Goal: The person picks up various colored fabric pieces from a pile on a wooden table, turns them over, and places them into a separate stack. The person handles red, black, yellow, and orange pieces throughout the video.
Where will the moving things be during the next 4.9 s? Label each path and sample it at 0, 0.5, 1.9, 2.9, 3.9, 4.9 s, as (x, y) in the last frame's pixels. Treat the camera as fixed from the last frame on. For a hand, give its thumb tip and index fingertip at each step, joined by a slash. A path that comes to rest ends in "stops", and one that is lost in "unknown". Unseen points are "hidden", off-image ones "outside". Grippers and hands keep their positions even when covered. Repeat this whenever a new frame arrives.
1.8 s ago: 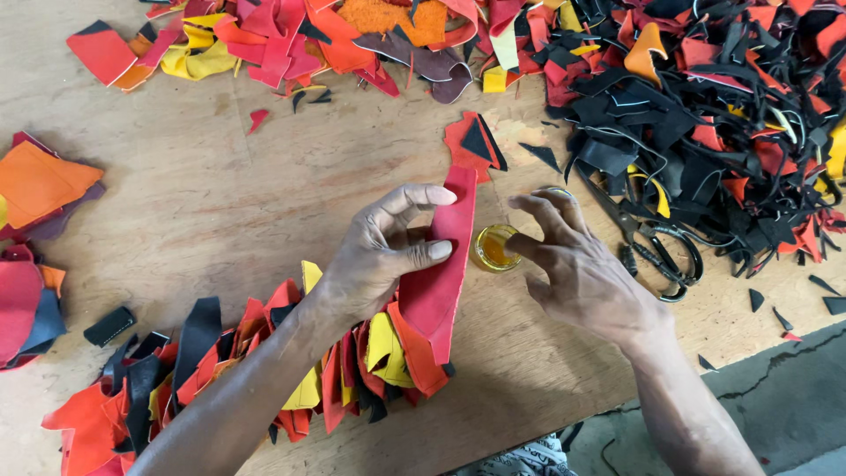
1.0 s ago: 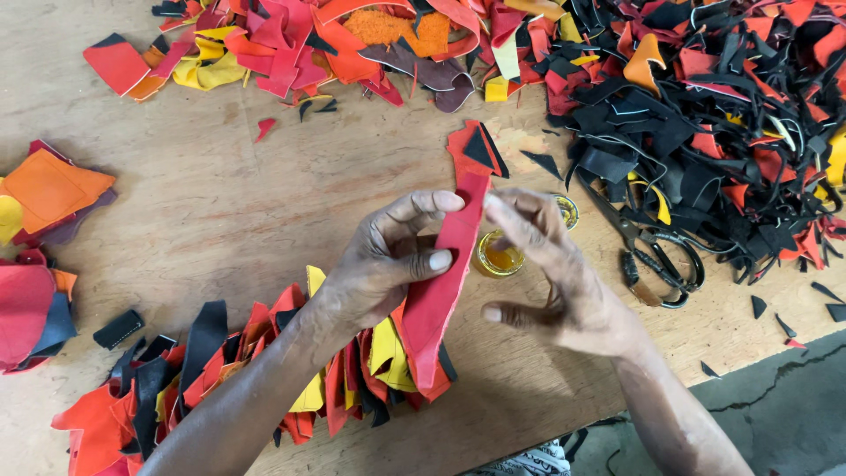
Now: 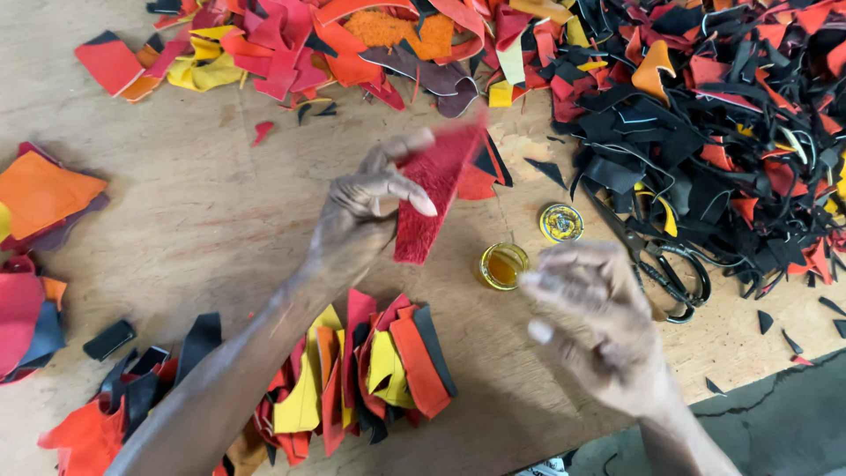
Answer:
crimson leather piece: (431, 188) (470, 184) (479, 175) (494, 168) stops
long black leather strip: (435, 348) (435, 348) (435, 348) (435, 348) (448, 357) (450, 258)
left hand: (427, 221)/(422, 209) (434, 209)/(450, 195) (456, 189)/(458, 160) (452, 248)/(446, 224) (428, 329)/(444, 309) (431, 267)/(446, 221)
right hand: (533, 335)/(528, 287) (553, 283)/(567, 225) (558, 278)/(566, 231) (524, 320)/(517, 255) (524, 308)/(500, 278) (533, 289)/(554, 227)

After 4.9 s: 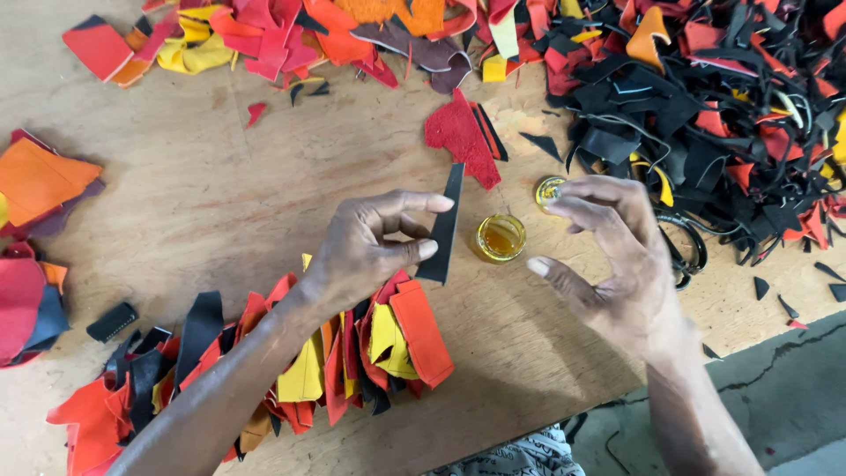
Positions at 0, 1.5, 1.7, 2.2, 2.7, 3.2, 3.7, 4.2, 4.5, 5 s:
long black leather strip: (444, 229) (490, 216) (486, 206) (483, 211) (546, 313) (469, 185) (463, 137) (465, 142) (470, 141) (471, 147)
left hand: (432, 252)/(446, 206) (449, 220)/(453, 166) (440, 216)/(446, 149) (440, 221)/(449, 151) (473, 283)/(497, 222) (440, 206)/(439, 127) (439, 180)/(459, 158) (456, 166)/(455, 136) (461, 164)/(459, 135) (461, 169)/(452, 136)
right hand: (531, 268)/(550, 206) (481, 315)/(479, 225) (480, 321)/(471, 263) (472, 318)/(447, 279) (529, 214)/(561, 106) (459, 355)/(432, 307) (516, 275)/(567, 179) (531, 266)/(581, 167) (533, 266)/(575, 172) (531, 272)/(564, 177)

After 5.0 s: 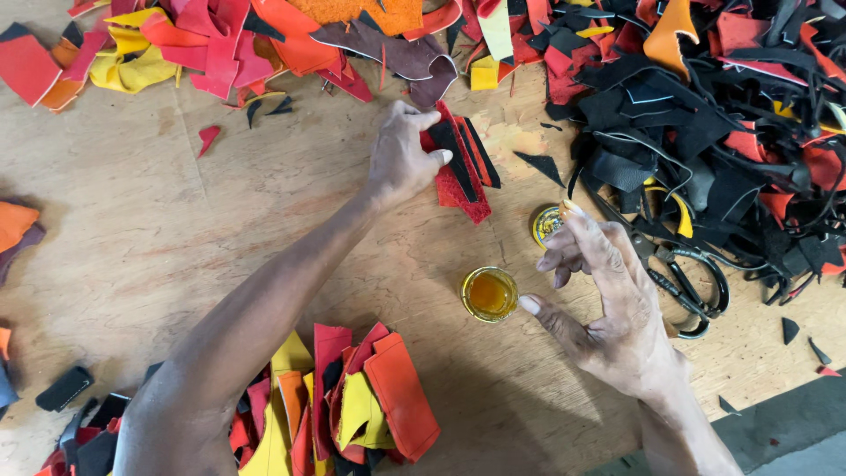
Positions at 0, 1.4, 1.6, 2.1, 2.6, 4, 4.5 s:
orange-red rectangular leather piece: (400, 398) (400, 398) (394, 405) (399, 389) (361, 367) (359, 334) (357, 330)
left hand: (449, 156)/(437, 116) (399, 356)/(386, 311) (393, 352)/(395, 308) (407, 302)/(402, 297) (390, 268)/(391, 214) (388, 217)/(389, 144) (385, 215)/(385, 140)
right hand: (524, 304)/(567, 205) (503, 317)/(482, 263) (493, 308)/(485, 269) (515, 323)/(496, 274) (519, 318)/(571, 260) (444, 370)/(430, 304) (447, 368)/(404, 367)

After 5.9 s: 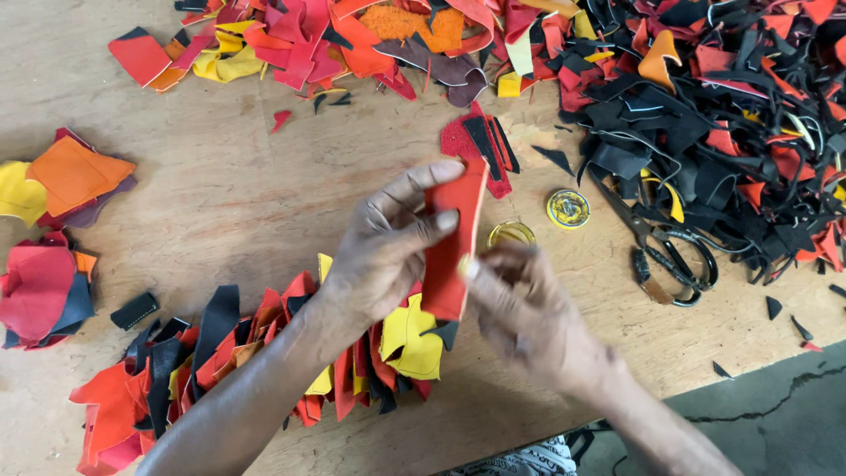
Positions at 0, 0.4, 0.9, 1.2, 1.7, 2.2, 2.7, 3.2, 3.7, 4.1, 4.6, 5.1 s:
orange-red rectangular leather piece: (452, 241) (437, 133) (466, 143) (467, 158) (466, 167) (468, 164) (476, 148) stops
small black leather piece: (447, 333) (447, 333) (447, 333) (447, 333) (447, 333) (447, 333) (447, 333) (469, 323) (466, 271) (467, 258) (470, 248) (483, 252)
left hand: (448, 223)/(453, 173) (411, 207)/(426, 175) (459, 185)/(463, 156) (466, 193)/(458, 164) (464, 201)/(453, 170) (464, 206)/(454, 163) (442, 329)/(438, 309) (459, 332)/(463, 316) (458, 268)/(459, 258) (457, 275)/(459, 240) (451, 258)/(460, 220) (459, 263)/(470, 219)
right hand: (480, 319)/(454, 270) (524, 295)/(537, 248) (553, 267)/(587, 204) (552, 268)/(575, 208) (553, 269)/(580, 208) (543, 288)/(553, 226) (529, 310)/(515, 251) (515, 309)/(503, 261) (511, 302)/(497, 260) (538, 301)/(524, 258) (519, 318)/(538, 229) (492, 341)/(499, 217)

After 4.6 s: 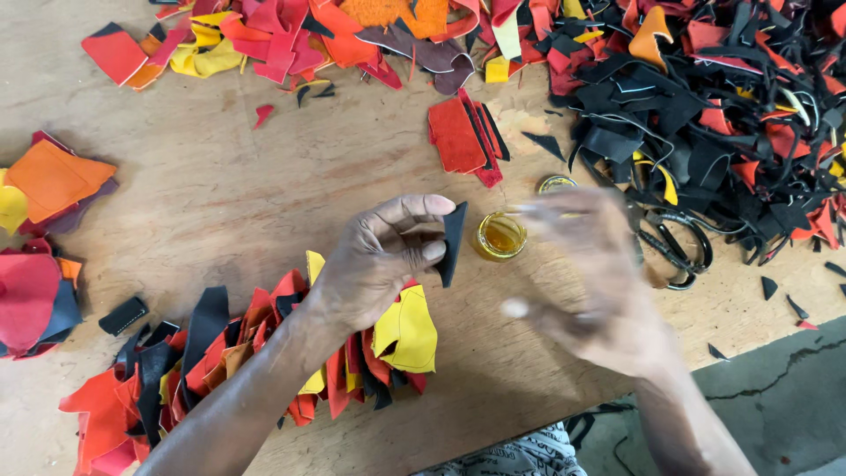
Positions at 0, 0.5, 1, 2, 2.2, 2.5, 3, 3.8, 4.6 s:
small black leather piece: (451, 243) (462, 248) (457, 225) (471, 239) (446, 204) (439, 174) (463, 172) (449, 143) (459, 151)
left hand: (438, 252)/(445, 212) (444, 257)/(454, 212) (440, 238)/(447, 190) (457, 251)/(468, 198) (442, 218)/(441, 191) (434, 185)/(441, 170) (450, 149)/(442, 151) (440, 126)/(432, 127) (437, 153)/(441, 147)
right hand: (507, 311)/(521, 221) (481, 334)/(482, 209) (472, 335)/(466, 237) (494, 232)/(521, 139) (529, 233)/(579, 144) (543, 245)/(579, 169) (556, 247)/(612, 160) (570, 244)/(621, 168) (583, 268)/(651, 197)

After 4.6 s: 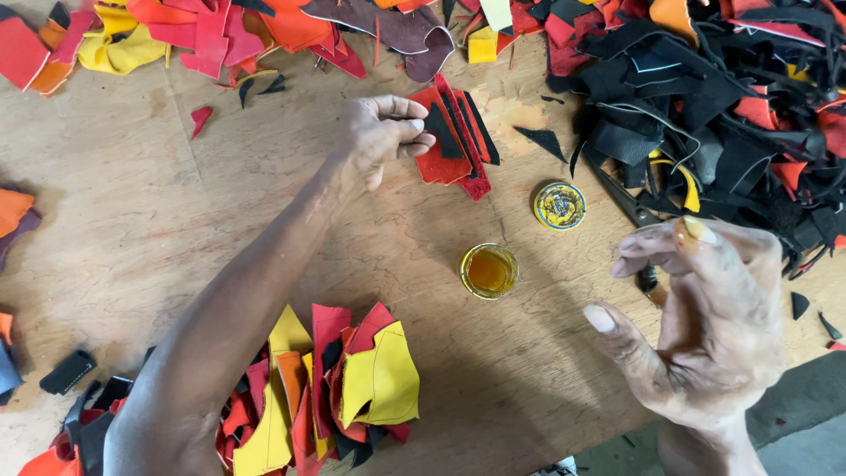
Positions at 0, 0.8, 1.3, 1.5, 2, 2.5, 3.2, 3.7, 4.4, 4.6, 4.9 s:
small black leather piece: (440, 132) (415, 150) stops
yellow leather piece: (381, 377) (381, 377) (381, 377) (386, 394) (381, 359) (347, 319) (355, 409) (351, 404) (329, 344) (333, 349) (338, 341)
left hand: (419, 123)/(423, 115) (416, 166)/(411, 152) (390, 361)/(387, 322) (383, 346)/(403, 315) (388, 350)/(390, 332) (377, 318)/(368, 278) (386, 349)/(384, 287) (387, 336)/(385, 272) (363, 289)/(343, 220) (362, 291)/(341, 221) (368, 288)/(341, 216)
right hand: (588, 308)/(689, 235) (547, 319)/(599, 241) (501, 329)/(480, 267) (497, 314)/(481, 260) (488, 298)/(473, 255) (509, 305)/(497, 260) (451, 410)/(425, 257) (452, 424)/(417, 286) (441, 411)/(414, 340) (451, 408)/(443, 327) (442, 470)/(400, 473)

